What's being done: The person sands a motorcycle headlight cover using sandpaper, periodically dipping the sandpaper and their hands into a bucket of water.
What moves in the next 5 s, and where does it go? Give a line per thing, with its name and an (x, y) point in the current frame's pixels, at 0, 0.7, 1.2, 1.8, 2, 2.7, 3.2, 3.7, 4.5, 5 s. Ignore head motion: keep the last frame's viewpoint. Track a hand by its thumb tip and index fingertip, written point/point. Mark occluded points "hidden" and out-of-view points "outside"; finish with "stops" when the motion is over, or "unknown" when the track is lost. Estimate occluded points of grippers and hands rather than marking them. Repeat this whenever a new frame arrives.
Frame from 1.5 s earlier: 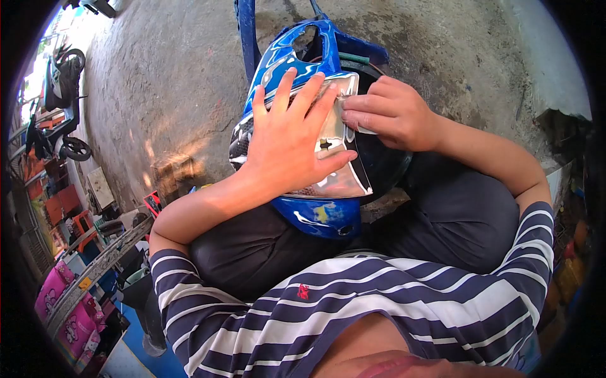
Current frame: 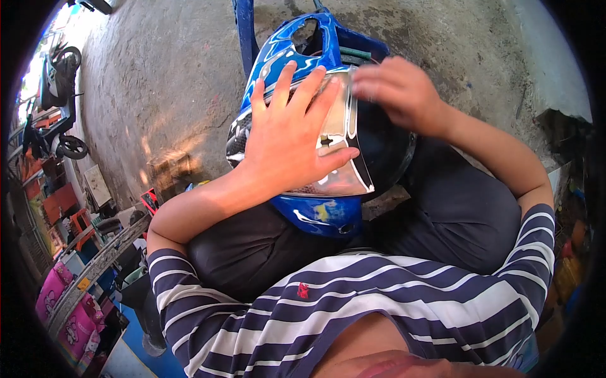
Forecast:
folded piece of sandpaper: (363, 93) (358, 117) (359, 114) (360, 113) (361, 114) (362, 75) (361, 100) (363, 107) (361, 106) (359, 90)
right hand: (373, 97)/(360, 91) (373, 118)/(354, 113) (375, 114)/(357, 110) (376, 112)/(360, 106) (375, 113)/(358, 109) (378, 82)/(360, 72) (377, 106)/(360, 99) (375, 113)/(353, 107) (379, 100)/(358, 95) (376, 99)/(360, 92)

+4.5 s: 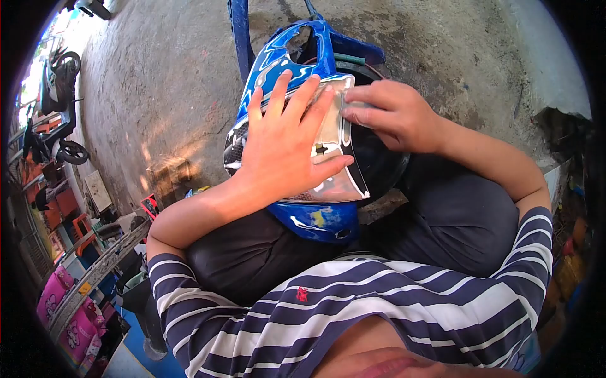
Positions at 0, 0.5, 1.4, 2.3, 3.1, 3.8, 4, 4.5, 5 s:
folded piece of sandpaper: (353, 112) (351, 96) (355, 124) (352, 100) (357, 111) (352, 85) (347, 90) (351, 85) (347, 95)
right hand: (371, 106)/(350, 101) (369, 105)/(352, 99) (368, 125)/(348, 122) (367, 107)/(350, 101) (368, 112)/(351, 106) (371, 97)/(351, 88) (367, 105)/(348, 97) (370, 94)/(353, 87) (365, 104)/(348, 96)

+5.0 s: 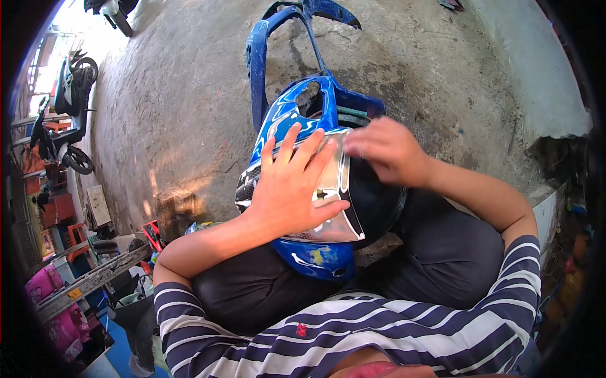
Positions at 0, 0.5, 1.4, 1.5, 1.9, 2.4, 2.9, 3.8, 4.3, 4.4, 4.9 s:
folded piece of sandpaper: (349, 148) (353, 157) (356, 147) (358, 169) (363, 139) (355, 147) (352, 169) (360, 164) (352, 174) (356, 189) (358, 169)
left hand: (338, 204)/(331, 144) (338, 206)/(331, 145) (338, 209)/(331, 147) (338, 207)/(330, 145) (340, 207)/(332, 145) (337, 205)/(331, 144) (333, 206)/(330, 144) (331, 224)/(331, 146) stops
right hand: (365, 156)/(350, 150) (368, 159)/(353, 154) (370, 152)/(353, 143) (368, 165)/(353, 159) (372, 147)/(357, 139) (369, 156)/(353, 149) (366, 170)/(350, 165) (364, 164)/(350, 159) (360, 177)/(350, 167) (361, 189)/(347, 178) (365, 179)/(351, 167)

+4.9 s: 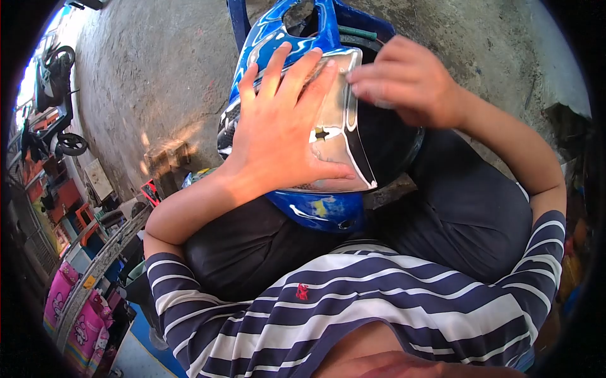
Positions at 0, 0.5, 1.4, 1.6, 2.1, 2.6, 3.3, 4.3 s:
blue motorcycle headlight cover with clear lens: (296, 117) (297, 115) hidden hidden (295, 141) (291, 142) (287, 164) (346, 179)
folded piece of sandpaper: (373, 100) (365, 112) (375, 55) (366, 114) (486, 43) hidden (495, 271) (475, 256)
right hand: (381, 114)/(364, 96) (383, 118)/(365, 107) (389, 66)/(370, 54) (381, 103)/(358, 98) (469, 47)/(460, 24) (534, 296)/(557, 275) (470, 271)/(471, 267) (464, 260)/(471, 251)

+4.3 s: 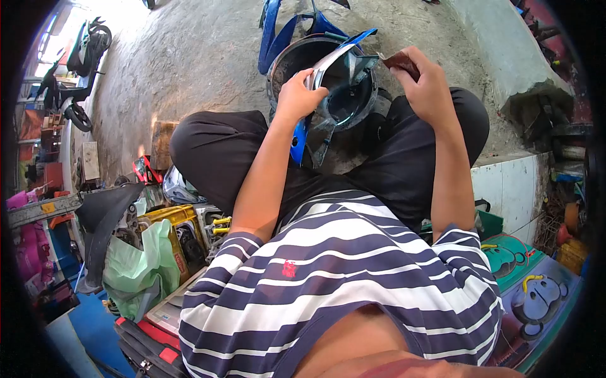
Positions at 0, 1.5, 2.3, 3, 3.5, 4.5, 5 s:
blue motorcycle headlight cover with clear lens: (319, 88) (310, 59) (321, 54) (330, 70) (323, 59) (314, 40) (323, 43)
folded piece of sandpaper: (399, 62) (408, 65) (363, 14) (352, 39) (352, 36) (344, 41) (346, 38)
left hand: (326, 91)/(310, 71) (300, 74)/(293, 55) (317, 66)/(320, 45) (325, 55)/(313, 56) (319, 43)/(293, 41) (330, 62)/(331, 25) (334, 65)/(328, 27)
right hand: (394, 68)/(393, 60) (403, 70)/(405, 60) (364, 13)/(364, 9) (356, 47)/(351, 36) (362, 42)/(354, 33) (350, 53)/(345, 41) (352, 45)/(348, 35)

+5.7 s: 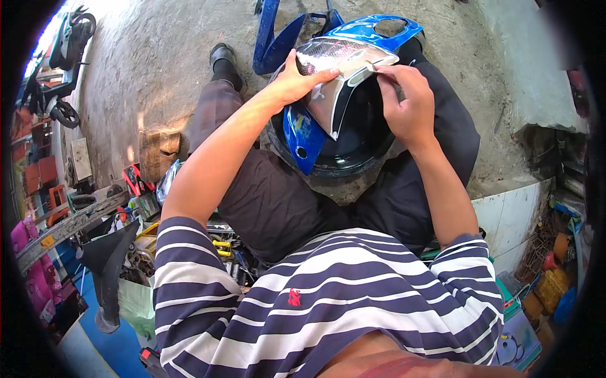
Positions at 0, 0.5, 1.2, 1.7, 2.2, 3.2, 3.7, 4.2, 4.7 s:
blue motorcycle headlight cover with clear lens: (331, 76) (335, 73) (331, 80) (328, 70) (321, 60) (326, 55) stops
folded piece of sandpaper: (374, 69) (409, 74) (395, 86) (380, 76) (359, 82) (351, 84) (368, 68) (364, 67) (353, 81)
left hand: (337, 74)/(288, 52) (333, 75)/(287, 30) (333, 99)/(338, 46) (333, 86)/(325, 22) (328, 70)/(317, 12) (327, 63)/(316, 9) (325, 60)/(315, 8) stops
right hand: (381, 77)/(381, 70) (401, 67)/(397, 60) (390, 85)/(388, 79) (387, 85)/(386, 77) (369, 97)/(366, 83) (365, 92)/(360, 82) (372, 79)/(369, 71) (370, 81)/(368, 69) (363, 92)/(360, 80)

